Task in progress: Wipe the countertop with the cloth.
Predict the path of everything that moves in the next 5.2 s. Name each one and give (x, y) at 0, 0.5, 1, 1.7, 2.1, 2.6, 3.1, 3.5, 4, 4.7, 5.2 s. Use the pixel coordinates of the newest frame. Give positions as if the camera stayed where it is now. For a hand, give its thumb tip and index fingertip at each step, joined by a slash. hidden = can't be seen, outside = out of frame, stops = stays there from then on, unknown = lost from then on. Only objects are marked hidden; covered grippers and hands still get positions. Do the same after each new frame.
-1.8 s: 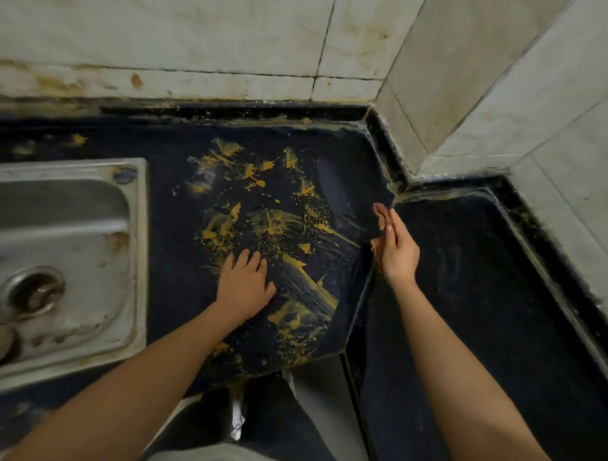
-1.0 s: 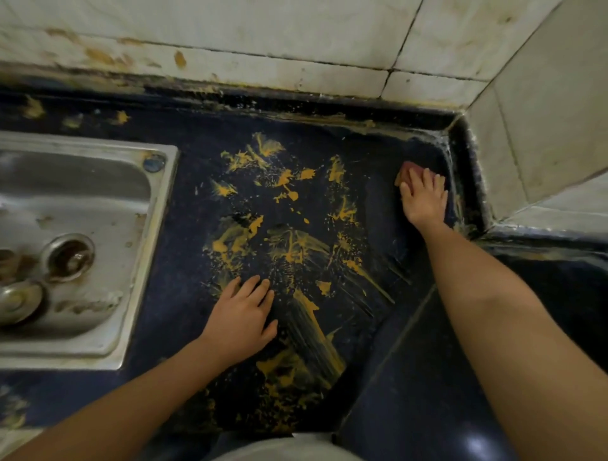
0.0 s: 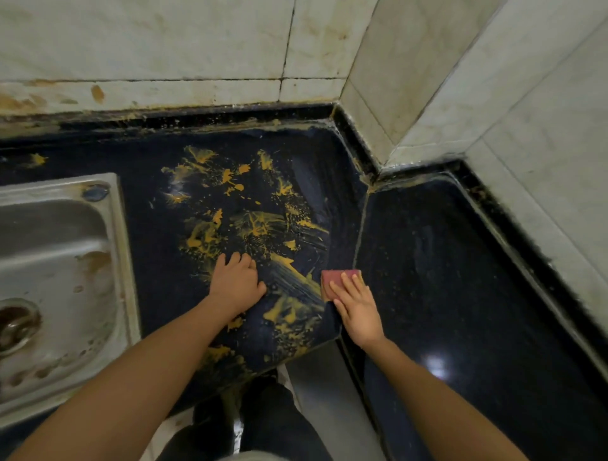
pink cloth: (340, 284) (328, 348) (354, 228) (288, 139) (302, 174) (314, 291) (310, 357) (343, 270) (318, 182) (266, 149) (296, 232)
left hand: (265, 276)/(251, 259) (225, 275)/(214, 249) (180, 286)/(160, 261) (184, 276)/(163, 261) (183, 273)/(163, 254) (188, 273)/(166, 253) (189, 276)/(166, 254) (190, 275)/(166, 253) (194, 271)/(166, 251) stops
right hand: (333, 288)/(330, 291) (333, 349)/(318, 347) (365, 217)/(359, 212) (287, 144)/(285, 135) (299, 183)/(293, 173) (311, 306)/(302, 289) (314, 359)/(295, 359) (353, 253)/(336, 251) (323, 174)/(318, 168) (261, 158)/(256, 149) (287, 245)/(284, 230)

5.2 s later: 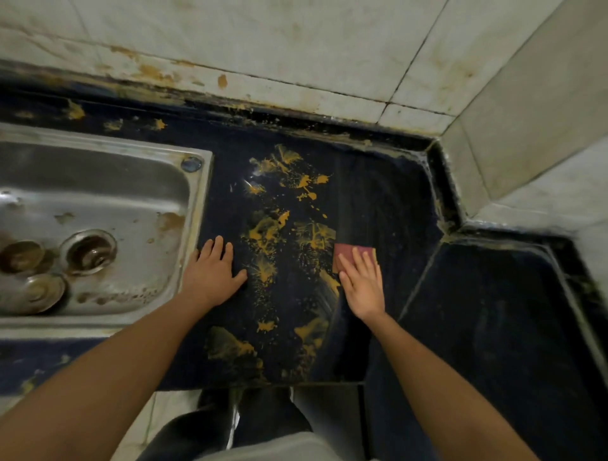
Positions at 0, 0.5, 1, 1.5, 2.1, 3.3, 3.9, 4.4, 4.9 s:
pink cloth: (352, 258) (323, 359) (363, 339) (343, 193) (310, 186) (354, 371) (276, 376) (372, 292) (315, 340)
left hand: (246, 265)/(228, 236) (241, 271)/(230, 237) (240, 272)/(229, 237) (241, 269)/(230, 236) (242, 268)/(230, 237) (239, 274)/(230, 239) stops
right hand: (340, 268)/(341, 251) (317, 374)/(310, 367) (378, 321)/(373, 298) (344, 192)/(344, 181) (311, 189)/(303, 179) (359, 376)/(355, 351) (293, 352)/(283, 339) (381, 276)/(374, 265) (315, 338)/(306, 319)

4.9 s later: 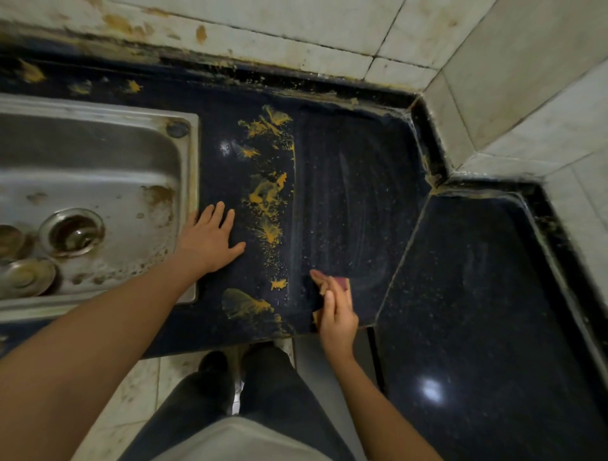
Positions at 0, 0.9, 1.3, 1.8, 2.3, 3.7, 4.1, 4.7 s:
pink cloth: (329, 291) (332, 145) (284, 106) (285, 169) (277, 322) (267, 297) (271, 289) (325, 282)
left hand: (246, 238)/(232, 203) (246, 235)/(231, 202) (250, 228)/(231, 201) (246, 228)/(230, 202) (216, 291)/(201, 259) (222, 318)/(216, 296) (251, 304)/(255, 284) (290, 228)/(297, 227)
right hand: (329, 288)/(317, 274) (343, 130)/(341, 123) (285, 101)/(281, 101) (281, 177)/(272, 164) (271, 332)/(261, 326) (277, 269)/(258, 274) (262, 292)/(285, 250) (348, 275)/(357, 253)

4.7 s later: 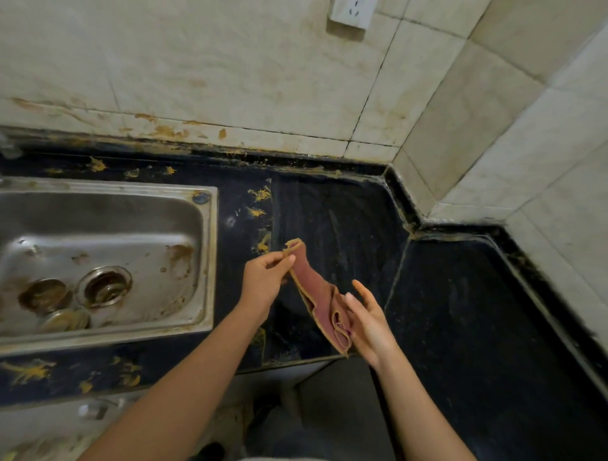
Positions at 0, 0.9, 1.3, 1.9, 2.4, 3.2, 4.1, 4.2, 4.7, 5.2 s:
pink cloth: (321, 299) (302, 276) (321, 246) (330, 290) (325, 283) (326, 207) (252, 199) (254, 218) (262, 329) (311, 325)
left hand: (291, 257)/(296, 256) (311, 238)/(317, 247) (294, 214)/(298, 210) (294, 298)/(300, 301) (278, 260)/(257, 242) (225, 266)/(205, 263) (193, 275)/(168, 278) (192, 295)/(171, 297) (199, 317)/(190, 288) (222, 312)/(211, 288)
right hand: (338, 288)/(347, 278) (316, 265)/(310, 262) (352, 242)/(350, 239) (373, 309)/(370, 311) (349, 287)/(354, 281) (305, 200)/(328, 194) (227, 203)/(240, 186) (230, 223)/(243, 204) (226, 335)/(254, 308) (286, 339)/(299, 321)

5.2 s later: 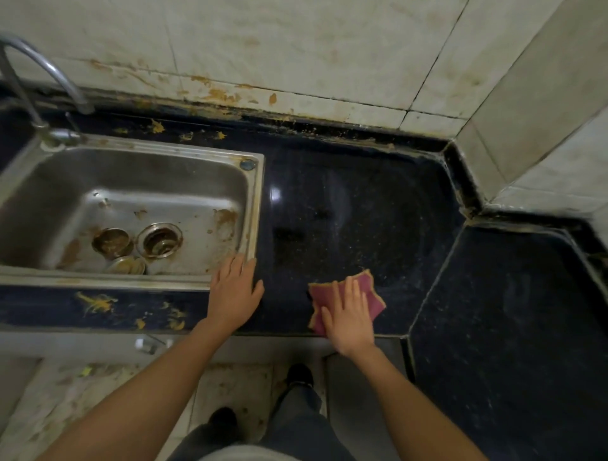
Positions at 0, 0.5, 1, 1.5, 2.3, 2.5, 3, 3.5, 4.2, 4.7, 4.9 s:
pink cloth: (346, 301) (410, 224) (334, 182) (425, 245) (299, 325) (277, 335) (423, 261) (355, 216) (321, 284) (385, 289) (393, 286)
left hand: (260, 276)/(252, 252) (288, 260)/(279, 240) (285, 251)/(271, 249) (285, 263)/(275, 256) (226, 338)/(218, 317) (221, 340)/(210, 325) (271, 334)/(262, 325) (263, 315)/(251, 305) (256, 334)/(242, 328) (244, 365)/(237, 343) (218, 389)/(209, 372)
right hand: (319, 311)/(334, 296) (402, 218)/(417, 213) (316, 183)/(325, 169) (404, 239)/(422, 229) (272, 338)/(286, 333) (256, 331)/(268, 314) (424, 253)/(420, 261) (335, 215)/(351, 201) (302, 296)/(307, 267) (369, 296)/(375, 274) (373, 293)/(382, 268)

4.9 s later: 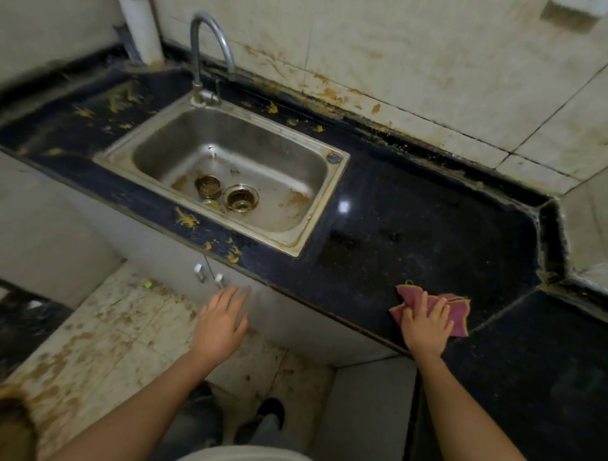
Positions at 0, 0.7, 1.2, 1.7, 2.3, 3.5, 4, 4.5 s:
pink cloth: (430, 311) (263, 270) (323, 299) (216, 246) (222, 241) (66, 167) (89, 187) (260, 255)
left hand: (244, 317)/(242, 305) (152, 261)/(153, 253) (125, 256)/(127, 238) (109, 218)/(104, 189) (89, 210)/(79, 184) (14, 166)/(8, 149) (45, 171)/(48, 164) (125, 221)/(127, 202)
right hand: (407, 309)/(425, 291) (243, 274)/(266, 252) (300, 289)/(329, 285) (195, 244)/(228, 232) (198, 232)/(232, 230) (42, 173)/(67, 154) (64, 198)/(88, 184) (233, 257)/(262, 259)

